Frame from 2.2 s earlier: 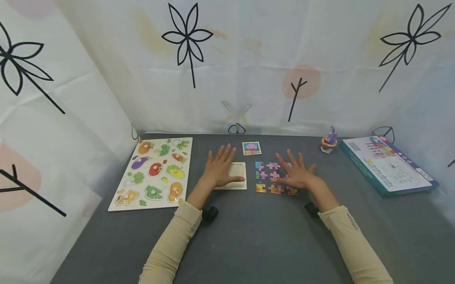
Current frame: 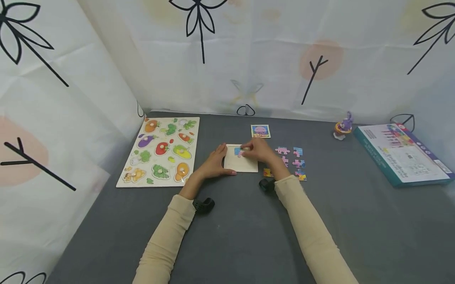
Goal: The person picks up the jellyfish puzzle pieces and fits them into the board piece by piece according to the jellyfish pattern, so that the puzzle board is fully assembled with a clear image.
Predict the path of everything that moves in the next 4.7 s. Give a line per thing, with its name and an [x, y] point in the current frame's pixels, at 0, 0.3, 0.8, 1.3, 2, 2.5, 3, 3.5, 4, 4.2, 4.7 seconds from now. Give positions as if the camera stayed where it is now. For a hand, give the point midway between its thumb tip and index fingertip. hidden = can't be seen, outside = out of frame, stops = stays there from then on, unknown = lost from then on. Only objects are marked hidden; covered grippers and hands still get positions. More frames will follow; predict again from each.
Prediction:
pink jellyfish head puzzle piece: [282, 151] [282, 151] [282, 151] [282, 151] [282, 150] [258, 145] [241, 149] stops
right hand: [240, 150] [235, 150] [237, 146] [286, 144] [285, 150] [260, 146] [242, 149] [239, 150] [268, 144] [292, 146] [301, 151]

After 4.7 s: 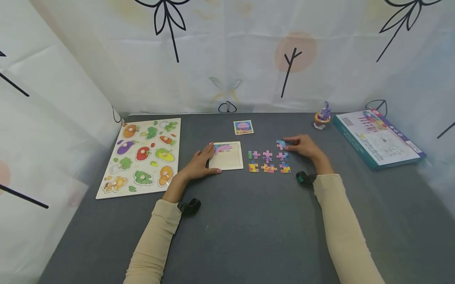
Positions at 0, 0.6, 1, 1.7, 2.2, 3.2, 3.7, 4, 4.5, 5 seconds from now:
light blue corner puzzle piece: [282, 144] [271, 139] [241, 143] [234, 147] stops
green and pink puzzle piece: [254, 155] [254, 155] [254, 155] [254, 155] [254, 155] [253, 149] [218, 152] stops
right hand: [284, 144] [273, 139] [242, 142] [231, 148] [242, 147] [252, 149] [219, 152] [215, 153] [213, 154] [235, 145]

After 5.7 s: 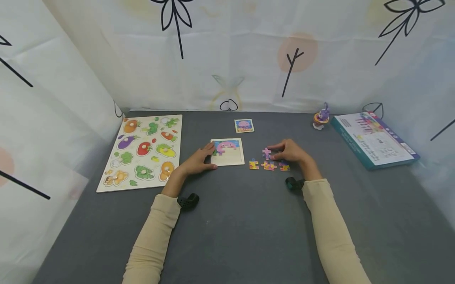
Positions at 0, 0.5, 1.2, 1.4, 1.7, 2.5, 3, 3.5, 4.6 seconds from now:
pink cross-shaped puzzle piece: [267, 153] [266, 152] [231, 149] [228, 150] stops
pink and dark blue puzzle piece: [282, 154] [282, 154] [282, 154] [282, 154] [282, 154] [282, 154] [282, 154] [282, 153] [254, 144]
right hand: [269, 153] [268, 152] [233, 150] [229, 150] [226, 150] [235, 146] [285, 150] [286, 154] [257, 145]

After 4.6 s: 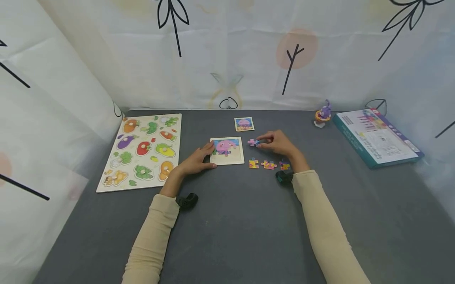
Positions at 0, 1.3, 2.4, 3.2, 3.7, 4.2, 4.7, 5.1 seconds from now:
pink and dark blue puzzle piece: [254, 143] [235, 149] stops
yellow corner puzzle piece: [254, 163] [254, 163] [254, 163] [252, 159] [237, 151] [219, 157] stops
right hand: [257, 144] [233, 149] [253, 160] [252, 158] [238, 151] [220, 157] [216, 156] [216, 156]

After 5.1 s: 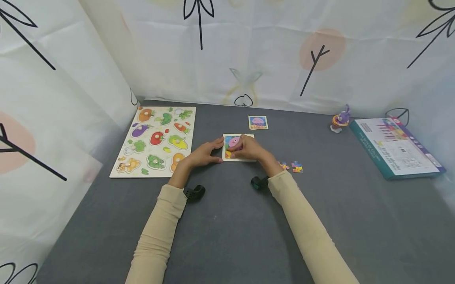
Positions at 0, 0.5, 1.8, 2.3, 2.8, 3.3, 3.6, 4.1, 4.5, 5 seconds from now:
orange and pink puzzle piece: [285, 166] [285, 166] [281, 165] [281, 164] [280, 163] [260, 150] [242, 153] stops
right hand: [228, 153] [229, 153] [283, 162] [282, 162] [281, 162] [262, 151] [245, 153] [238, 152] [237, 153] [243, 151]

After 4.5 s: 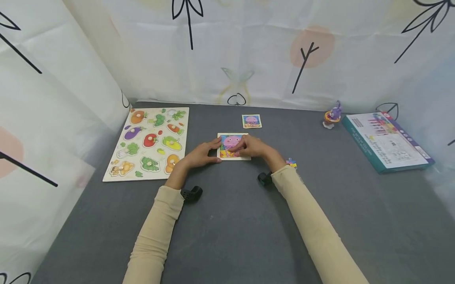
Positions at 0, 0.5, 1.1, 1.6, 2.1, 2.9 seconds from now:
blue and yellow corner puzzle piece: [292, 163] [292, 163] [293, 163] [290, 162] [290, 161] [253, 148]
right hand: [232, 153] [238, 151] [292, 159] [292, 161] [293, 160] [258, 150]

